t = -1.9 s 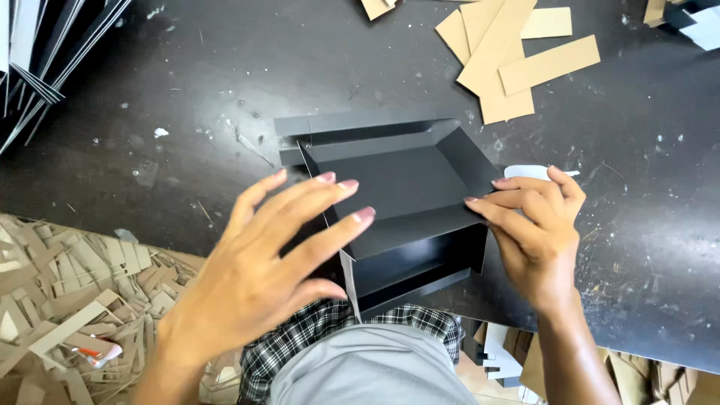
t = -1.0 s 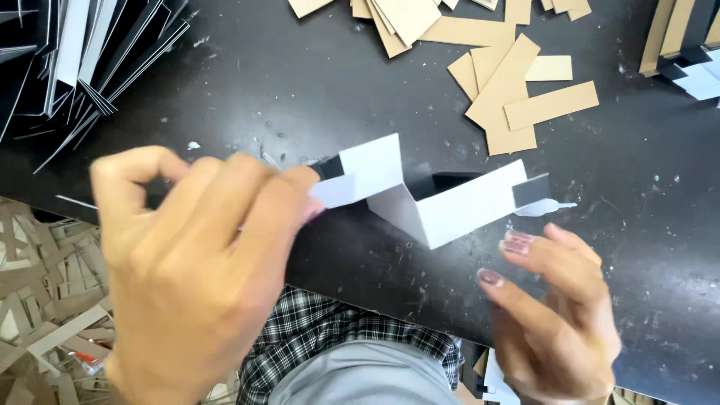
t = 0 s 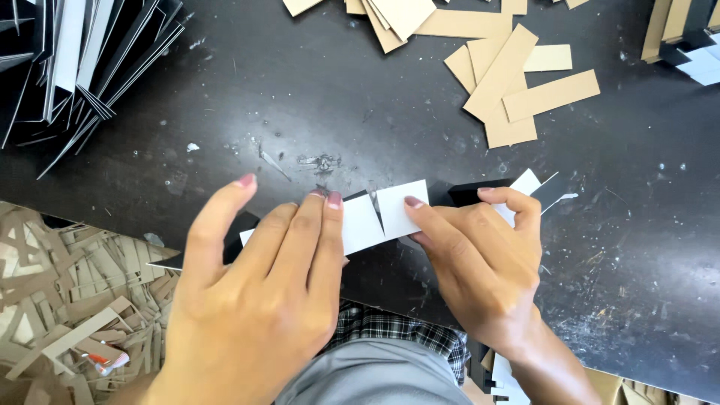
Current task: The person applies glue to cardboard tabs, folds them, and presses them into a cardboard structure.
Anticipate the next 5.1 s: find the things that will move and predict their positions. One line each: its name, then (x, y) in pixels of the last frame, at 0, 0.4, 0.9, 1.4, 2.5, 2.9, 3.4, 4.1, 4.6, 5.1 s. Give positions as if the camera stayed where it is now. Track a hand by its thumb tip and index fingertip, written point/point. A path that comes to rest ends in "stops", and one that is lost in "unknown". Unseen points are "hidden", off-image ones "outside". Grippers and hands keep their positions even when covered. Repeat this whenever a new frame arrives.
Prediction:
black and white cardboard box: (394, 216) (433, 193) (438, 200) (435, 204) (428, 204) (425, 203) (423, 204) (426, 208) (424, 210) (435, 211)
small white glue bottle: (562, 197) (562, 197) (553, 205) (542, 266) (467, 254) (464, 253) (462, 253) (462, 265) (467, 281) (628, 224)
left hand: (323, 216)/(328, 208) (363, 212)/(338, 186) (361, 207)/(376, 217) (356, 228)/(394, 223) (374, 228)/(396, 235) (370, 232)/(395, 246) (375, 232)/(392, 245) (379, 224)/(389, 243) (374, 221)/(389, 231) (375, 214)/(395, 221)
right hand: (424, 216)/(414, 206) (618, 225)/(705, 211) (529, 211)/(545, 194) (552, 257)/(566, 238) (475, 234)/(476, 239) (484, 228)/(473, 237) (478, 230)/(472, 237) (489, 246)/(472, 249) (483, 268)/(480, 270) (601, 226)/(640, 205)

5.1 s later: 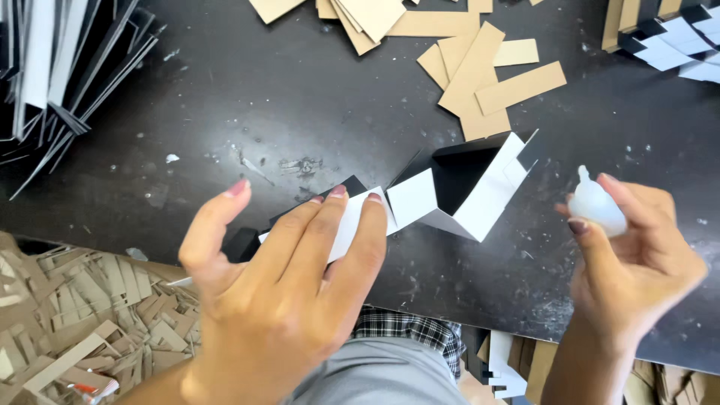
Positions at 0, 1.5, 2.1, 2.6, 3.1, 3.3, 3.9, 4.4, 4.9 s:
black and white cardboard box: (411, 200) (409, 205) (415, 182) (416, 179) (412, 181) (412, 180) (405, 176) (402, 178) (399, 184)
small white glue bottle: (595, 204) (521, 167) stops
left hand: (354, 208)/(373, 213) (343, 209)/(367, 212) (374, 217)/(415, 196) (415, 207)/(456, 200) (412, 219)/(467, 211) (413, 222)/(466, 215) (410, 224)/(464, 213) (415, 230)/(463, 219) (341, 220)/(360, 210)
right hand: (573, 209)/(607, 186) (423, 240)/(432, 207) (404, 260)/(416, 223) (416, 251)/(415, 223) (418, 260)/(411, 228) (412, 260)/(411, 224) (407, 249)/(389, 234) (413, 245)/(376, 243) (409, 238)/(379, 240)

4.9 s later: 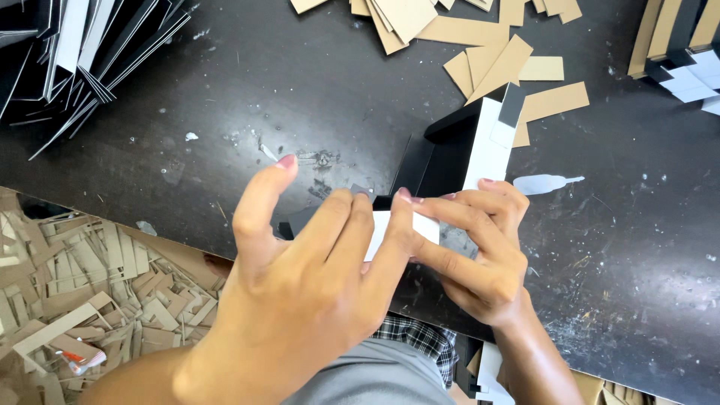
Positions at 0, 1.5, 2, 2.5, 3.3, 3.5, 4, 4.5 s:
black and white cardboard box: (433, 186) (419, 185) (439, 194) (458, 208) (460, 193) (452, 187) stops
left hand: (377, 215)/(395, 206) (348, 254)/(335, 208) (344, 253)/(319, 199) (364, 264)/(364, 257) (362, 260)/(343, 239) (346, 269)/(332, 230) (340, 265)/(327, 222) (344, 266)/(323, 226)
right hand: (433, 241)/(403, 239) (410, 251)/(423, 226) (433, 278)/(445, 217) (459, 260)/(458, 260) (685, 290)/(592, 300) (663, 279)/(591, 293) (656, 273)/(592, 299) (639, 303)/(584, 322)

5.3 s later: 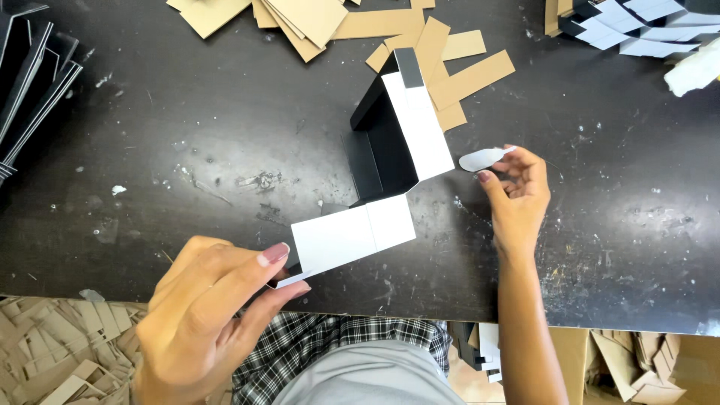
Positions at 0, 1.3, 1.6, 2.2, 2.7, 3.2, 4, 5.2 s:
black and white cardboard box: (382, 186) (349, 193) (349, 192) (349, 192) (350, 194) (350, 193) (357, 187) (352, 193)
small white glue bottle: (483, 159) (387, 250) (379, 251) (375, 254) (376, 255) (393, 249) (479, 173) (436, 176)
left hand: (303, 275)/(265, 259) (305, 279)/(278, 263) (302, 278)/(278, 265) (299, 281)/(271, 268) (299, 281)/(271, 271) (300, 279)/(273, 272) (296, 278)/(268, 266) (289, 283)/(258, 259)
right hand: (483, 173)/(507, 149) (415, 230)/(402, 226) (407, 238)/(392, 224) (407, 238)/(386, 233) (404, 242)/(386, 233) (421, 233)/(406, 231) (469, 184)/(480, 164) (355, 251)/(357, 212)

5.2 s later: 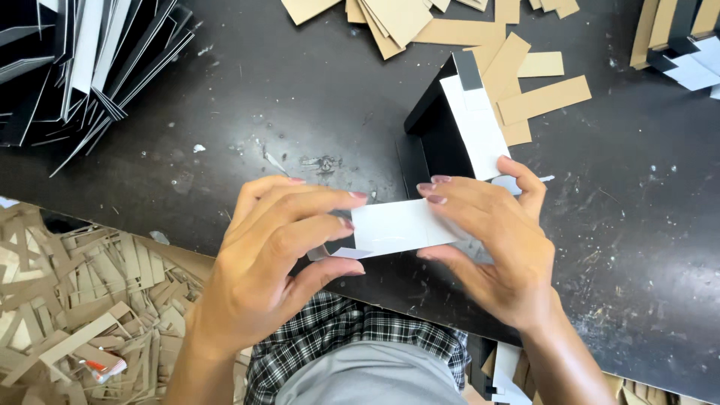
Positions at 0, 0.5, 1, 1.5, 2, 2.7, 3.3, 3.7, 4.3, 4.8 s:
black and white cardboard box: (433, 186) (430, 185) (413, 186) (393, 195) (378, 205) (378, 209) (379, 203) (397, 180) (385, 177) (365, 169)
left hand: (362, 258)/(344, 229) (337, 235)/(311, 213) (315, 243)/(320, 223) (296, 248)/(306, 233) (297, 251)/(284, 244) (296, 269)/(277, 235) (263, 286)/(268, 233) (230, 266)/(257, 223) (169, 276)/(298, 225) (331, 232)/(290, 180)
right hand: (419, 244)/(431, 206) (405, 245)/(430, 212) (389, 251)/(404, 220) (369, 260)/(385, 235) (341, 271)/(359, 256) (332, 278)/(357, 269) (333, 272)/(362, 261) (371, 247)/(406, 224) (412, 227)/(436, 188) (422, 226)/(450, 176)

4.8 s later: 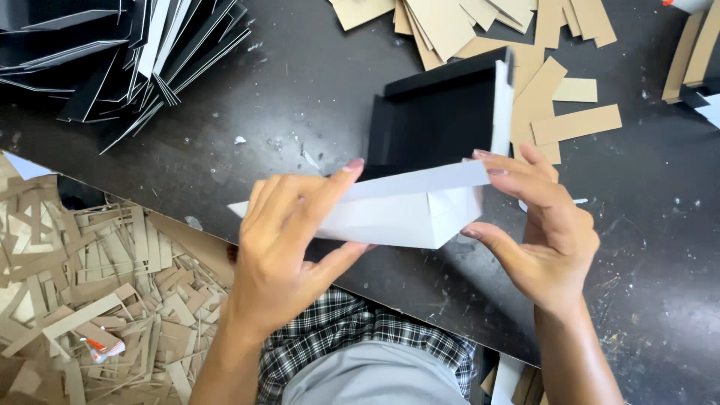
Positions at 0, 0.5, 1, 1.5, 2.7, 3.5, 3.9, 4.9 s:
black and white cardboard box: (416, 169) (355, 177) (361, 225) (379, 198) (416, 182) (415, 209) (419, 212) (419, 223)
left hand: (375, 227)/(348, 172) (424, 205)/(453, 197) (335, 288)/(282, 203) (400, 254)/(373, 192) (424, 208)/(457, 153) (429, 242)/(418, 180) (426, 262)/(414, 210) (404, 282)/(403, 252)
right hand: (462, 230)/(499, 184) (463, 216)/(445, 172) (481, 227)/(476, 240) (524, 224)/(532, 189) (450, 223)/(473, 188) (467, 238)/(474, 205) (478, 332)/(504, 298) (454, 274)/(447, 253)

